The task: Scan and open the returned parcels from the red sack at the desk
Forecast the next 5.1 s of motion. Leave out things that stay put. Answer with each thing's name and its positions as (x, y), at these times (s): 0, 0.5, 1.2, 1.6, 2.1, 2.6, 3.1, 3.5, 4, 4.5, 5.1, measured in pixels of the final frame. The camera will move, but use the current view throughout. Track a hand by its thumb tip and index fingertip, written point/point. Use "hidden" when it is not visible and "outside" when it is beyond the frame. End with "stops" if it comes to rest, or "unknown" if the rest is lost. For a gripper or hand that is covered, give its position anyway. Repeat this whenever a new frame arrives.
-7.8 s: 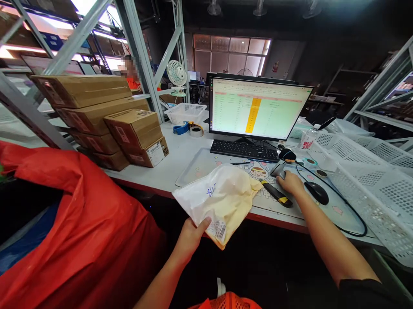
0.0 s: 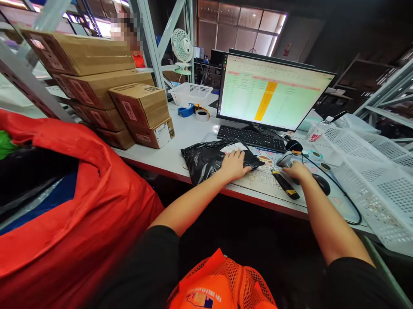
black plastic parcel: (216, 160) (219, 161) (188, 158) (187, 154) (189, 157) (197, 138) (211, 166) (206, 161) (204, 175) (197, 165) (209, 200)
grey barcode scanner: (288, 158) (285, 153) (289, 158) (293, 162) (301, 170) (322, 190) stops
black and yellow utility knife: (285, 184) (285, 184) (285, 184) (285, 184) (285, 184) (286, 172) (253, 144) (274, 170) (290, 190) stops
pale garment in frosted bag: hidden hidden hidden hidden hidden hidden hidden hidden hidden (218, 153) (221, 165)
left hand: (247, 167)/(242, 153) (243, 185)/(247, 178) (219, 176)/(216, 161) (216, 173)/(215, 160) (209, 172)/(210, 160) (189, 120)/(187, 120) (216, 134)/(212, 135) (206, 127)/(203, 129) (226, 131)/(226, 135) (198, 115)/(197, 116) (228, 171)/(206, 159)

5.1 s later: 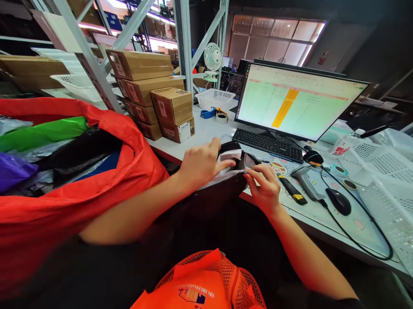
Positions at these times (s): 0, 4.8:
grey barcode scanner: (307, 182) (319, 164)
right hand: (247, 174)/(242, 171) (314, 179)/(315, 177)

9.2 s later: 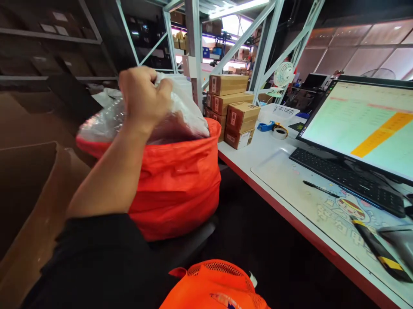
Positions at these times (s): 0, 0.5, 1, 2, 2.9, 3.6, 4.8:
grey barcode scanner: (399, 241) hidden hidden outside hidden outside outside
black and yellow utility knife: (381, 251) (381, 251) (381, 251) (381, 251) (381, 251) (363, 225) (357, 228)
white bubble mailer: (169, 112) (284, 127) (289, 191) (290, 196) (234, 152) (243, 154) (265, 169)
left hand: (167, 80)/(159, 91) (260, 141)/(244, 151) (299, 248)/(294, 248) (265, 225)/(284, 216) (233, 171)/(222, 164) (234, 164)/(224, 158) (247, 176)/(236, 167)

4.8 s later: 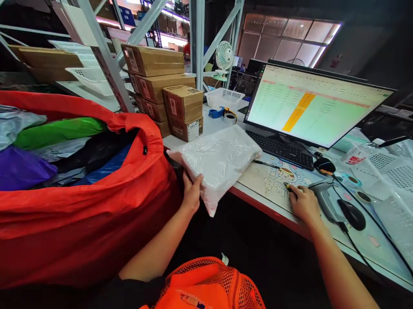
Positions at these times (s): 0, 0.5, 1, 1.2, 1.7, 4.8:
black and yellow utility knife: (290, 190) (303, 198) (303, 198) (303, 198) (303, 198) hidden
white bubble mailer: (218, 160) (225, 163) (227, 163) (223, 164) (214, 162) hidden
pale green fabric pouch: hidden hidden hidden (227, 152) (227, 152) (252, 130)
left hand: (200, 172)/(188, 164) (223, 152)/(216, 140) unknown
right hand: (290, 190)/(287, 183) (220, 161)/(218, 156) (221, 161)/(222, 161) (233, 166)/(234, 172) (267, 186)/(265, 189) (292, 211)/(299, 178)

